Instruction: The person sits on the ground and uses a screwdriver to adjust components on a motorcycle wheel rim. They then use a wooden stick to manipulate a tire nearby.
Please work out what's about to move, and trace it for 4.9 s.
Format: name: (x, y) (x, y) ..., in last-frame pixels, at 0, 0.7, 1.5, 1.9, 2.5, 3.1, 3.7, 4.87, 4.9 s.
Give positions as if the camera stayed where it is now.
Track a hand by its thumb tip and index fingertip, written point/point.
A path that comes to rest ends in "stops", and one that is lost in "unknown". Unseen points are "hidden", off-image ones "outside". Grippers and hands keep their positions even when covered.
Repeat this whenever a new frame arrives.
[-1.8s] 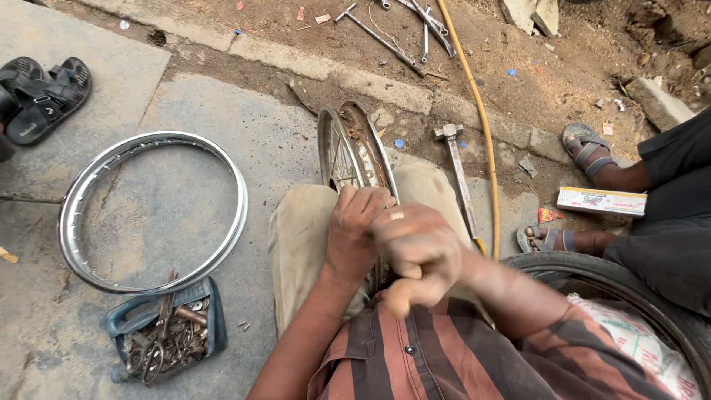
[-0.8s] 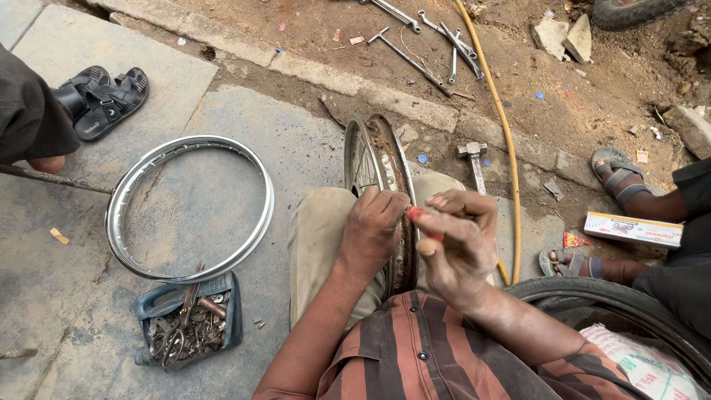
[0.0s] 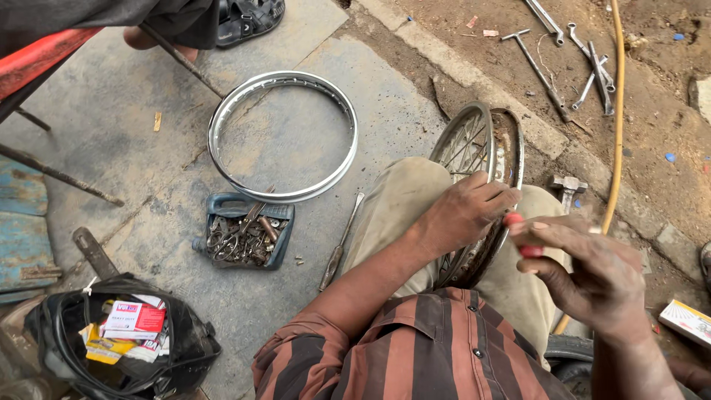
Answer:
spoked motorcycle wheel: (478, 183) (475, 185) (498, 162) (503, 167) (482, 167) (484, 168) (489, 160) (503, 185) (503, 184)
red-handled screwdriver: (514, 221) (520, 215) (546, 214) (545, 215) (543, 197) (533, 186) (539, 192) (552, 227) (547, 228)
left hand: (498, 208)/(514, 197) (488, 213)/(509, 195) (541, 231)/(558, 199) (525, 233)/(552, 193) (522, 207)/(539, 179) (504, 202)/(526, 179) (520, 212)/(534, 188) (525, 244)/(544, 218) (526, 247)/(540, 219)
right hand: (521, 267)/(533, 234) (515, 259)/(524, 237) (537, 242)/(571, 242) (522, 236)/(556, 223) (543, 236)/(537, 203) (517, 202)/(562, 194) (535, 213)/(540, 170) (537, 264)/(558, 224) (525, 258)/(555, 222)

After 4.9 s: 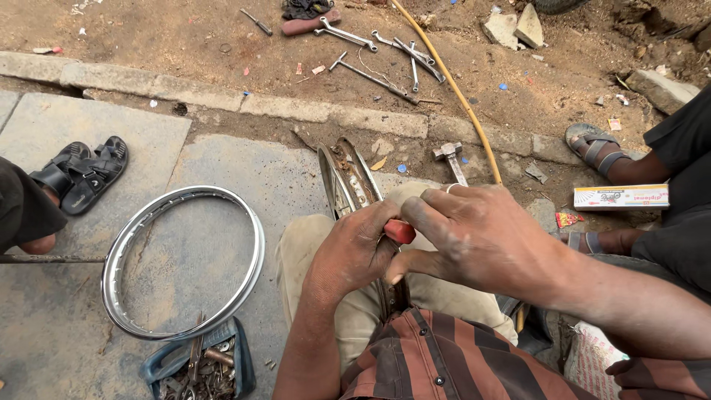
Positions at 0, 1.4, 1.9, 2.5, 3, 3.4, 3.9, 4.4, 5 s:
spoked motorcycle wheel: (358, 206) (355, 210) (341, 207) (354, 209) (352, 209) (350, 209) (338, 205) (330, 206) (331, 203)
red-handled screwdriver: (398, 231) (395, 233) (396, 237) (398, 241) (388, 237) (379, 234) (373, 235) (365, 233) (362, 227)
left hand: (409, 244)/(403, 215) (414, 242)/(404, 219) (416, 242)/(409, 216) (416, 254)/(406, 217) (403, 251)/(395, 217) (383, 241)/(381, 216) (381, 238)/(377, 208) (384, 228)/(366, 195) (387, 225)/(359, 207)
right hand: (394, 269)/(403, 220) (417, 260)/(404, 229) (424, 262)/(383, 243) (413, 278)/(398, 223) (382, 270)/(374, 236) (379, 279)/(370, 245) (389, 274)/(374, 243) (372, 265)/(367, 231) (372, 271)/(366, 229)

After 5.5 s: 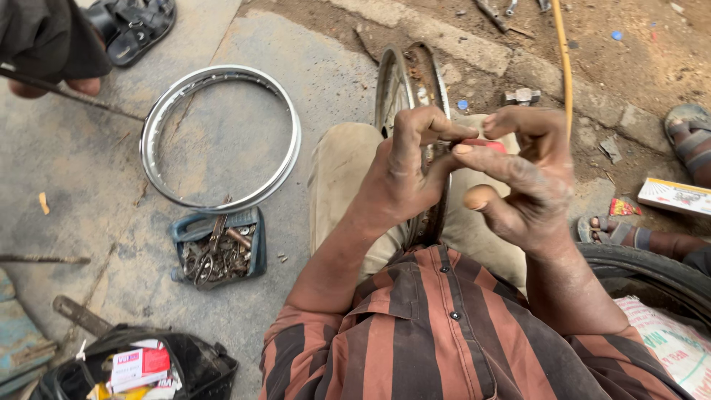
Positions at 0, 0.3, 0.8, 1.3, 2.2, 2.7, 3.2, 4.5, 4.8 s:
spoked motorcycle wheel: (413, 122) (401, 123) (431, 121) (423, 106) (347, 163) (336, 164) (394, 198) (407, 92) (404, 83)
red-handled screwdriver: (478, 146) (468, 143) (504, 90) (541, 36) (391, 51) (387, 49) hidden hidden (535, 97)
left hand: (468, 151)/(438, 104) (465, 148)/(446, 112) (454, 154)/(433, 109) (412, 140)/(419, 123) (406, 153)/(413, 133) (404, 139)/(402, 124) (228, 253)/(226, 254) (417, 144)/(404, 96) (321, 81)/(291, 83)
right hand: (462, 204)/(463, 152) (459, 203)/(455, 151) (448, 190)/(449, 143) (499, 27)/outside (370, 66)/(377, 35) (369, 64)/(376, 39) (444, 155)/(445, 146) unknown

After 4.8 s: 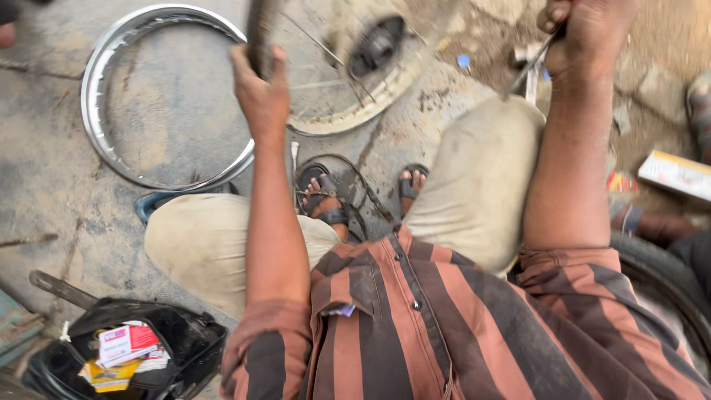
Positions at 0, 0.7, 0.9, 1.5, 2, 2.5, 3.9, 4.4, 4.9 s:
spoked motorcycle wheel: (361, 50) (345, 56) (349, 60) outside stops
black motorcycle tire: (661, 278) (661, 278) (661, 278) (661, 278) (661, 278) (661, 278) hidden (612, 387) (658, 394)
left hand: (285, 38)/(253, 39) (303, 124)/(294, 142) (306, 116)/(304, 135) (339, 100)/(316, 94) (275, 93)/(262, 70) (265, 109)/(243, 92) (335, 107)/(301, 88) (334, 105)/(305, 78) (345, 104)/(313, 79)
right hand: outside (530, 129)/(549, 124) (562, 147)/(601, 144) (506, 203)/(527, 203) (495, 221)/(507, 217) (614, 281)/(618, 285) unknown

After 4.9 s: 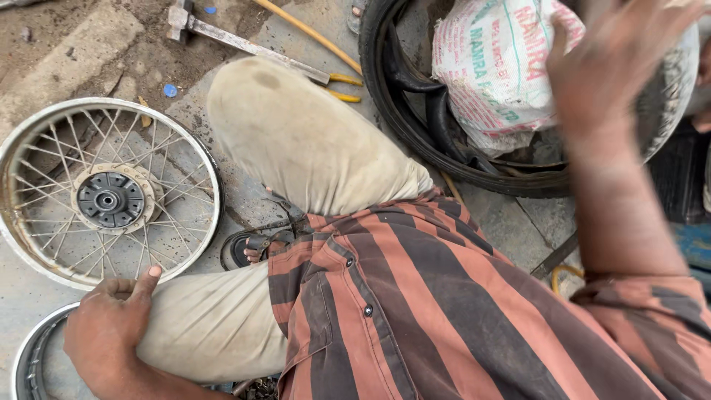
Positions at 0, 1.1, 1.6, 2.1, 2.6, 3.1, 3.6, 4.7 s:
black motorcycle tire: (528, 72) (495, 80) (495, 80) (495, 80) (495, 80) (495, 80) (495, 80) hidden
long yellow hose: (322, 42) (353, 72) (389, 115) (292, 109) (267, 104) (270, 101) (286, 117) (317, 145)
left hand: (160, 270)/(130, 290) (152, 283)/(131, 306) (106, 251)/(106, 252) (321, 93)/(296, 68) (300, 90)/(290, 81) (297, 82)/(287, 78) (298, 81)/(289, 81) (312, 118)/(306, 114)
right hand: (519, 38)/outside (417, 171)/(433, 177) (417, 143)/(408, 162) (327, 102)/(343, 84) (355, 73)/(365, 78) (351, 89)/(356, 80) (381, 128)/(385, 119) unknown

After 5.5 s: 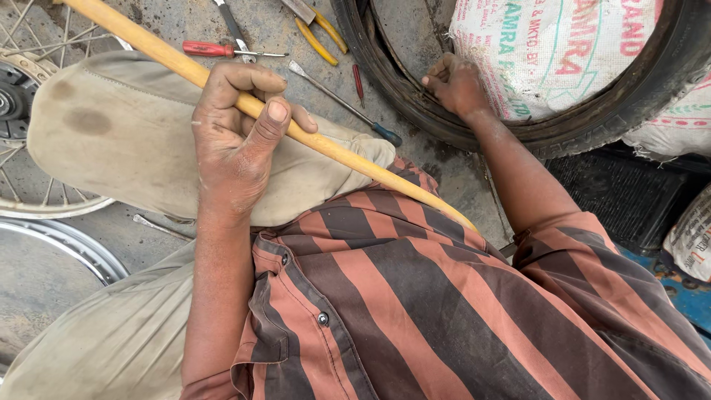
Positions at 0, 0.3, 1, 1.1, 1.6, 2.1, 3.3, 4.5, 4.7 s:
right hand: (426, 77)/(433, 76) (431, 65)/(431, 57) (416, 88)/(428, 83) (416, 86)/(426, 81) (411, 61)/(411, 53) (424, 75)/(425, 73) (430, 92)/(416, 83) (416, 102)/(420, 71) (415, 114)/(418, 65)

